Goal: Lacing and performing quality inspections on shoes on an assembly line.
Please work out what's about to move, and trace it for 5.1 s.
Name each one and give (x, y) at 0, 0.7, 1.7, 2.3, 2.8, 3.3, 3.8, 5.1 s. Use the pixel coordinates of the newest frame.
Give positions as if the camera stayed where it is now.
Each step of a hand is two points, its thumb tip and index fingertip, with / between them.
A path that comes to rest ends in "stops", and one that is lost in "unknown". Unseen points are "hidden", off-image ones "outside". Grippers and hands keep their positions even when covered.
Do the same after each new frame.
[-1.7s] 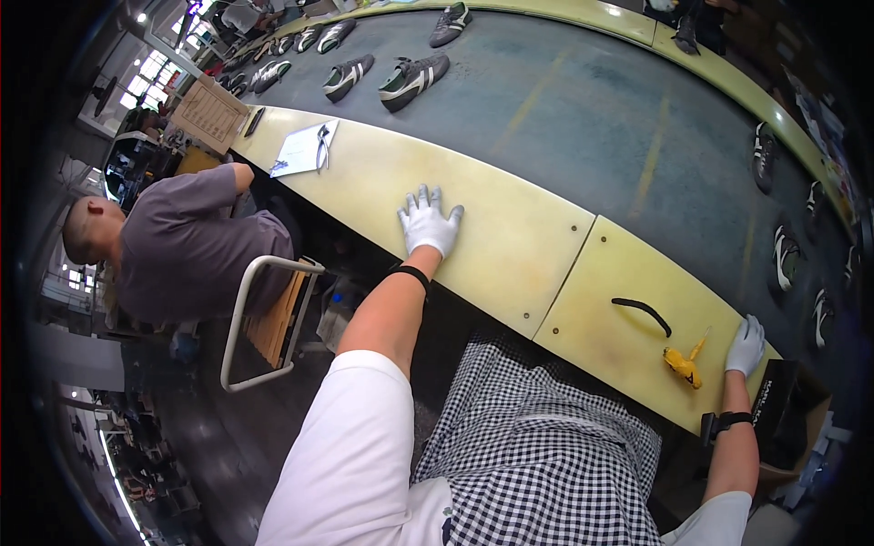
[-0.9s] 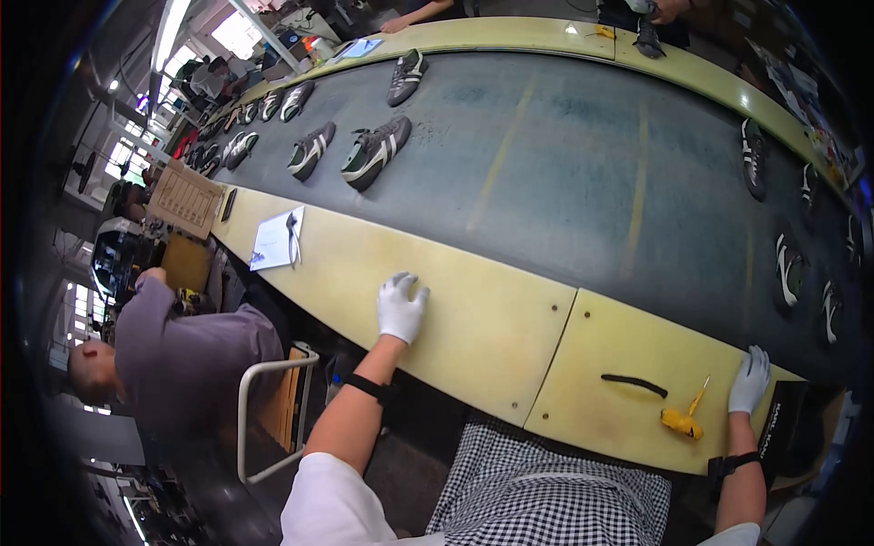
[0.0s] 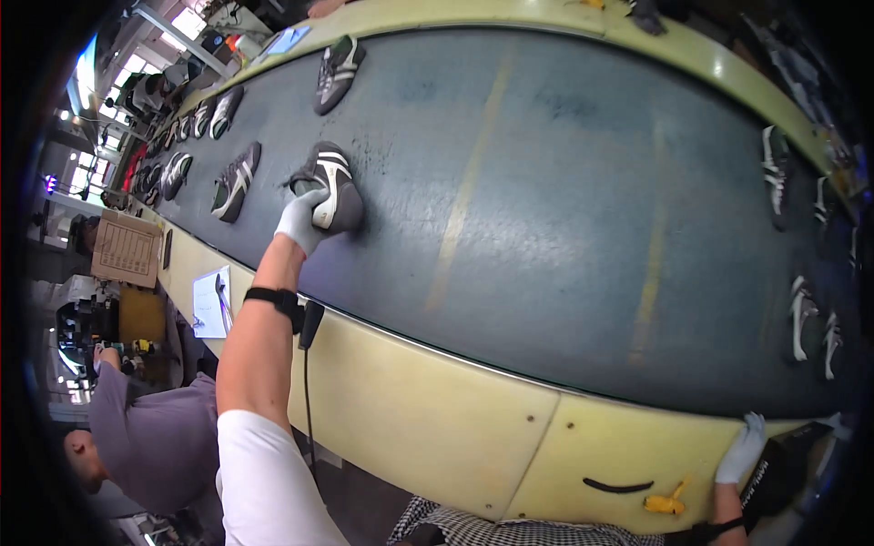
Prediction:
grey sneaker with white stripes: (332, 187) outside (600, 539) outside outside outside outside (614, 533)
left hand: (332, 193)/(340, 194) (600, 486)/(619, 455) (593, 531)/(623, 512) outside outside (622, 544)/(639, 532) (582, 519)/(586, 517) (562, 515)/(558, 514)
right hand: (746, 427)/(749, 418) outside (601, 542)/(621, 507) outside (640, 540)/(619, 545) outside/(592, 544) (612, 536)/(597, 530) (624, 524)/(618, 516)

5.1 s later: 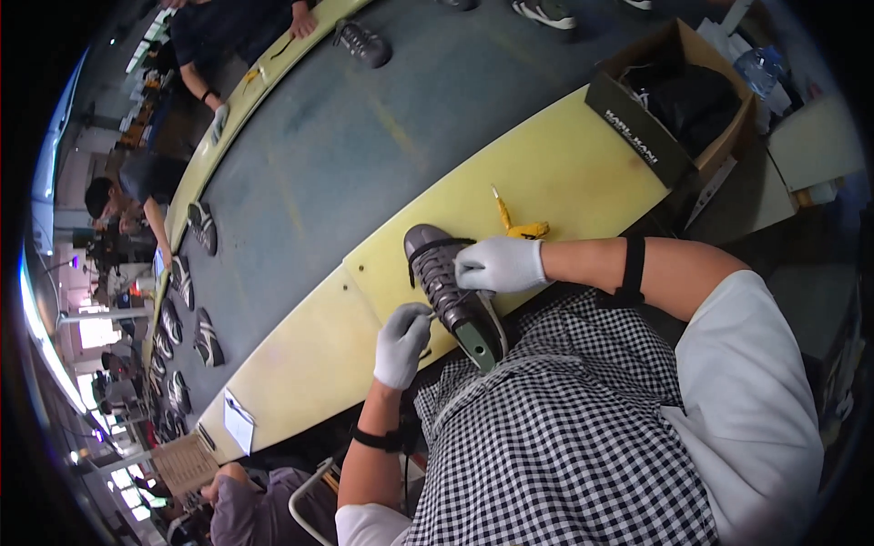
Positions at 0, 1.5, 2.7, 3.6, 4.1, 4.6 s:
grey sneaker with white stripes: (451, 291) (460, 288) (525, 31) (584, 0) outside outside
grey sneaker with white stripes: (208, 337) (208, 337) (208, 337) (208, 337) (208, 337) (262, 255)
left hand: (423, 319)/(428, 322) (431, 320)/(426, 312) (345, 328)/(331, 316) (332, 339)/(316, 327) (342, 327)/(329, 311) (273, 277)/(261, 293)
right hand: (471, 280)/(470, 281) (514, 296)/(510, 289) (520, 33)/(528, 24) outside outside (536, 216)/(533, 201)

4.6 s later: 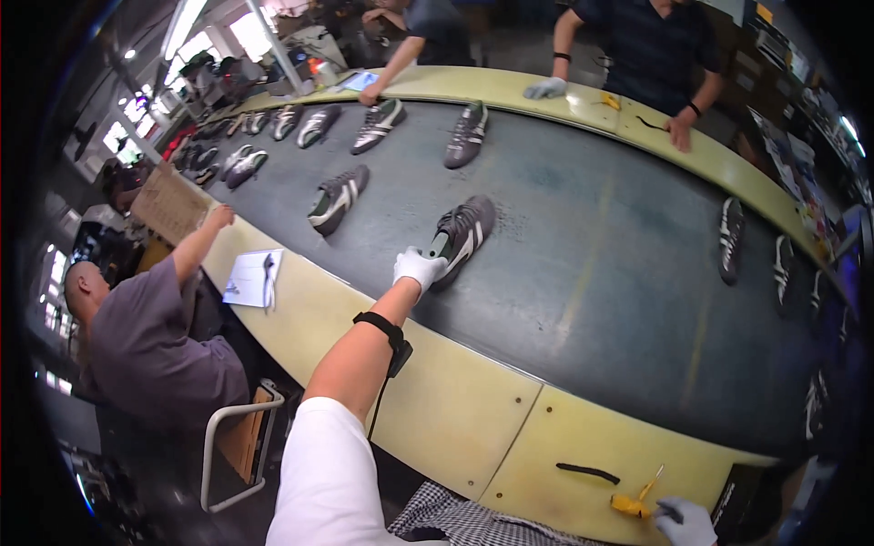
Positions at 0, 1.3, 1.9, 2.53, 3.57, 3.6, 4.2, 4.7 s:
grey sneaker with white stripes: (460, 239) (584, 513) (580, 533) outside (587, 514) (585, 516) (582, 532) (587, 524)
left hand: (441, 260)/(412, 248) (585, 460)/(605, 425) (555, 528)/(557, 517) (576, 541)/outside (611, 523)/(616, 514) (612, 521)/(619, 509) (589, 512)/(588, 506) (532, 503)/(542, 481)
right hand: (659, 518)/(663, 502) (558, 545)/(574, 521) (591, 529)/(581, 523) (588, 533)/(589, 514) (602, 520)/(588, 528) (600, 521)/(588, 530) (615, 520)/(605, 518) (626, 522)/(608, 524)

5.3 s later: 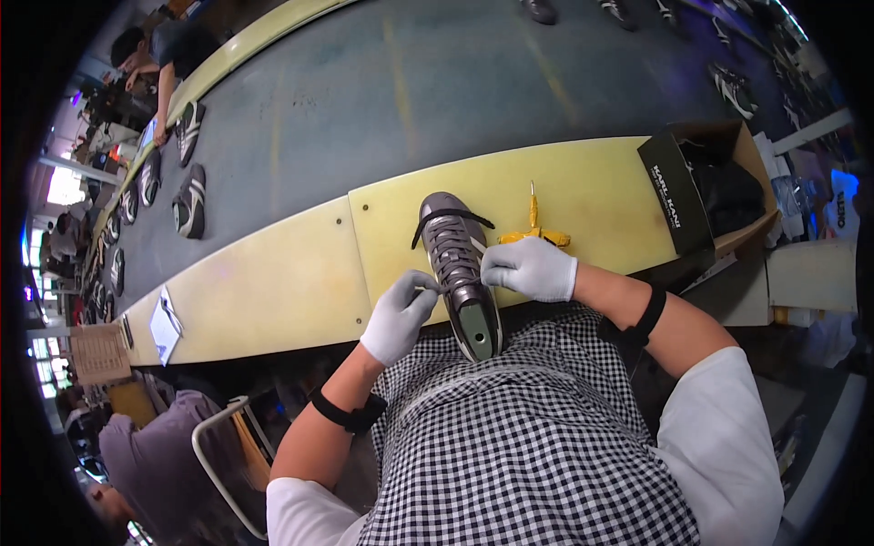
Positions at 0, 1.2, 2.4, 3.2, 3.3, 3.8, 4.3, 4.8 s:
grey sneaker with white stripes: (459, 273) (459, 269) (497, 279) (695, 63) stops
grey sneaker with white stripes: (190, 201) (190, 201) (190, 201) (190, 201) (190, 201) (190, 201) (201, 181) (196, 169)
left hand: (426, 295)/(433, 295) (454, 285)/(449, 296) (374, 300)/(366, 275) (353, 308)/(342, 299) (347, 313)/(342, 305) (345, 308)/(348, 306) (203, 215)/(204, 226) (216, 179)/(225, 172)
right hand: (491, 272)/(490, 277) (464, 287)/(455, 278) (552, 323)/(529, 308) (541, 154)/(542, 140) (525, 146)/(527, 138) (540, 142)/(543, 147) (561, 155)/(563, 163) (525, 139)/(525, 131)

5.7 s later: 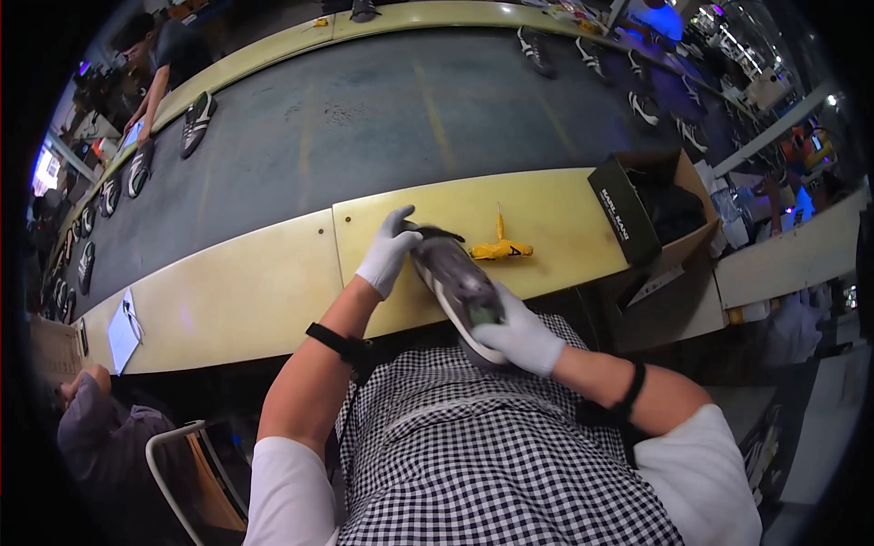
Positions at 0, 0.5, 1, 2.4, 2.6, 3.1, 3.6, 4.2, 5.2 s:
grey sneaker with white stripes: (457, 289) (438, 271) (442, 261) (439, 270) (441, 275) (443, 276) (439, 278) (432, 282) (431, 279)
left hand: (414, 232)/(411, 205) (437, 306)/(435, 287) (412, 283)/(420, 279) (454, 244)/(462, 229) (429, 255)/(435, 248) (442, 279)/(427, 278) (415, 300)/(408, 259) (407, 311)/(412, 312) (434, 289)/(429, 297)
right hand: (476, 331)/(480, 282) (457, 312)/(447, 274) (473, 273)/(456, 254) (450, 241)/(445, 259) (443, 255)/(442, 271) (473, 245)/(458, 264) (474, 283)/(461, 267) (470, 269)/(470, 275) (447, 286)/(440, 283)

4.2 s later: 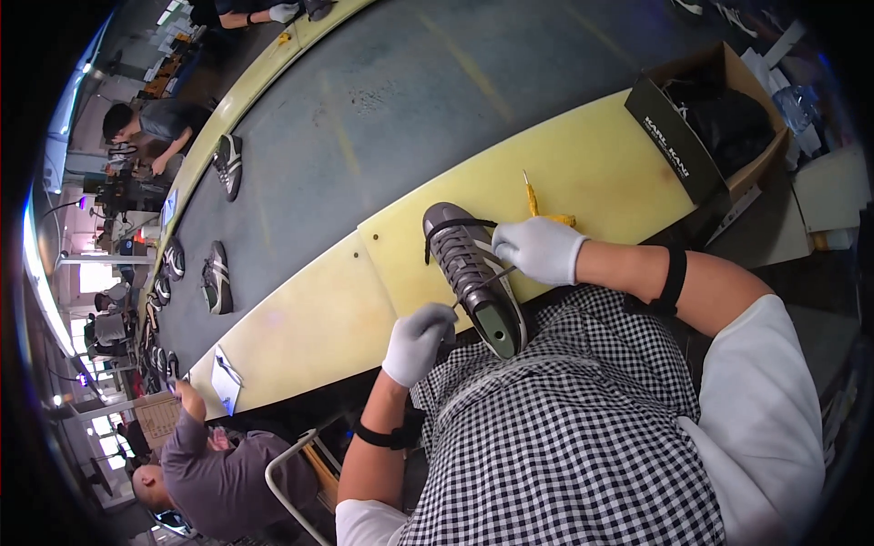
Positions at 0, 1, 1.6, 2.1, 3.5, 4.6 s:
grey sneaker with white stripes: (470, 277) (459, 280) (469, 272) (515, 290) outside outside
grey sneaker with white stripes: (217, 277) (217, 277) (217, 277) (217, 277) (217, 277) (410, 174)
left hand: (446, 317)/(452, 316) (461, 300)/(462, 303) (438, 306)/(430, 298) (446, 329)/(443, 293) (261, 300)/(262, 300) (434, 279)/(381, 239)
right hand: (499, 262)/(505, 263) (472, 295)/(466, 291) (513, 282)/(511, 277) (555, 324)/(536, 311) (599, 131)/(593, 120) (418, 243)/(412, 197)

